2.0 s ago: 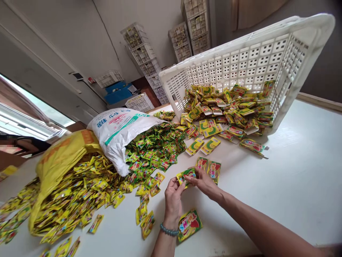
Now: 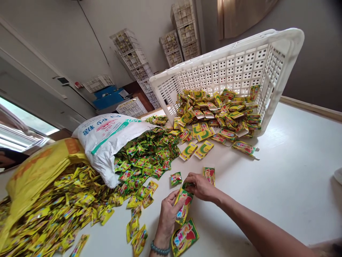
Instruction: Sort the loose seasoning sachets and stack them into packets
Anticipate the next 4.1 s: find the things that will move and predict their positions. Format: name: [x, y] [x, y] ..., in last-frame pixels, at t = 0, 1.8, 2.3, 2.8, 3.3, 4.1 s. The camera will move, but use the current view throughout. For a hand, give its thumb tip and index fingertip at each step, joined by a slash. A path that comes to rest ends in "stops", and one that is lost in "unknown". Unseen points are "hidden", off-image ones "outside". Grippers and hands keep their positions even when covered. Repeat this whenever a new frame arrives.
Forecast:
yellow-green Twins packet: [183, 206] hidden hidden [171, 220] [186, 238] [186, 238]
green seasoning sachet: [176, 178] [176, 178] [176, 178] [176, 178] [176, 179] [178, 204]
yellow seasoning sachet: hidden hidden hidden [131, 249] [131, 249] [158, 216]

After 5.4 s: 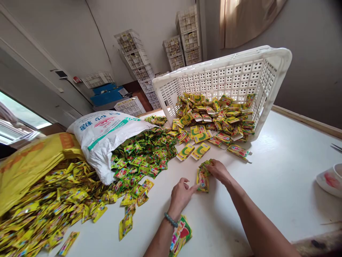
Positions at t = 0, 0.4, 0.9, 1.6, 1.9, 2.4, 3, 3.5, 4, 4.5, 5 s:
yellow-green Twins packet: [203, 182] [189, 196] [195, 202] [181, 195] [181, 193] [179, 192] [179, 198] [175, 197] [174, 199] [173, 200] [172, 194]
green seasoning sachet: [206, 166] [193, 174] [199, 165] [192, 175] [189, 175] [185, 176] hidden hidden hidden hidden hidden
yellow seasoning sachet: [203, 170] [190, 177] [195, 167] [189, 178] [187, 178] hidden hidden hidden hidden hidden hidden
left hand: [197, 185]/[189, 182] [192, 185]/[184, 181] [199, 200]/[188, 196] [187, 193]/[187, 185] [185, 189]/[185, 183] [184, 189]/[182, 181] [184, 191]/[183, 185] [179, 190]/[177, 183] [179, 193]/[177, 185] [178, 193]/[176, 185] [171, 186]/[165, 177]
right hand: [205, 165]/[209, 167] [189, 171]/[193, 174] [197, 161]/[199, 164] [191, 174]/[197, 175] [188, 173]/[195, 177] [185, 175]/[187, 178] [183, 182]/[184, 185] [180, 180]/[184, 182] [179, 185]/[184, 188] [175, 187]/[174, 193] [175, 187]/[174, 185]

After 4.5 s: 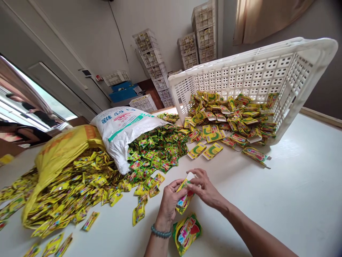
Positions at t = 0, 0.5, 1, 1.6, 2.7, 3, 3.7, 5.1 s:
yellow-green Twins packet: [185, 195] [184, 189] [181, 202] [186, 203] [187, 240] stops
yellow-green Twins packet: [213, 151] [213, 151] [213, 151] [213, 151] [200, 163] [174, 193] [173, 195] [177, 198]
green seasoning sachet: hidden hidden hidden hidden hidden hidden [163, 176] [179, 187]
yellow seasoning sachet: hidden hidden hidden hidden [156, 180] [156, 180] [147, 189] [168, 187]
left hand: [190, 189]/[188, 181] [183, 181]/[176, 172] [182, 189]/[174, 182] [186, 189]/[180, 182] [161, 194]/[160, 186] [156, 191]/[158, 183] [148, 188]/[146, 183] [171, 190]/[170, 184]
right hand: [187, 182]/[186, 189] [187, 182]/[186, 181] [186, 184]/[183, 189] [189, 187]/[186, 189] [198, 171]/[197, 165] [176, 177]/[171, 177] [160, 174]/[162, 176] [173, 187]/[177, 184]

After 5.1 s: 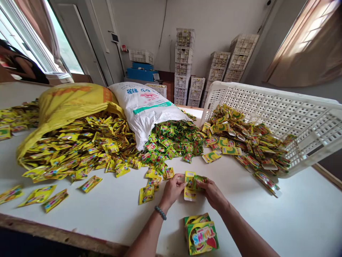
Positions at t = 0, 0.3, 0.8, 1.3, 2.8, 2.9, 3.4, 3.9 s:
yellow-green Twins packet: [190, 193] [188, 189] [181, 185] [184, 184] [180, 187] stops
green seasoning sachet: [199, 183] [197, 180] [202, 175] [196, 170] hidden hidden hidden hidden
yellow seasoning sachet: [190, 179] [186, 177] [194, 172] [191, 173] hidden hidden hidden hidden
left hand: [187, 183]/[185, 178] [180, 186]/[184, 172] [185, 186]/[188, 179] [184, 180]/[182, 179] [183, 182]/[181, 174] stops
right hand: [196, 180]/[195, 180] [193, 177]/[192, 177] [200, 171]/[199, 172] [191, 171]/[192, 173] [185, 176]/[187, 173] [185, 176]/[186, 174] [187, 180]/[187, 175] [186, 180]/[187, 175]

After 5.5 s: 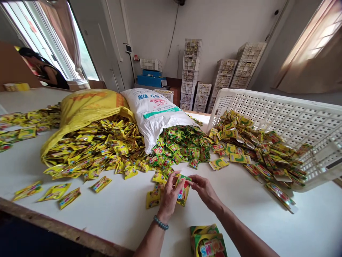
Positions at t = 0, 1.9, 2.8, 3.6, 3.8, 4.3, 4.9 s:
yellow-green Twins packet: [183, 191] [196, 218] [190, 218] stops
yellow-green Twins packet: [219, 163] hidden [182, 190] [169, 180] [176, 187] [181, 191] [172, 183]
green seasoning sachet: hidden hidden hidden hidden [193, 167] [193, 178] hidden
left hand: [185, 178]/[182, 172] [205, 211]/[206, 205] [178, 183]/[173, 172] [173, 172]/[171, 173] [179, 177]/[177, 175] [186, 183]/[185, 179] [172, 174]/[170, 173]

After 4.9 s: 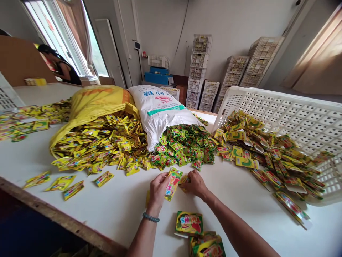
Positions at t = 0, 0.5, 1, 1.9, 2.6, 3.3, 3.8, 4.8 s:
yellow-green Twins packet: [172, 184] [180, 190] [181, 191] [180, 188] [181, 190] [182, 194] [180, 193] [171, 229]
yellow seasoning sachet: [184, 183] [190, 172] [191, 175] hidden hidden hidden hidden hidden
left hand: [173, 175]/[171, 173] [183, 181]/[181, 178] [183, 180]/[183, 179] [181, 176]/[178, 170] [184, 181]/[182, 175] [184, 181]/[181, 177] [181, 178]/[177, 177] [182, 176]/[183, 177]
right hand: [184, 184]/[189, 179] [191, 172]/[197, 172] [190, 178]/[198, 179] [190, 173]/[188, 171] [187, 178]/[184, 177] [186, 180]/[186, 183] [184, 186]/[181, 177] [197, 170]/[196, 173]

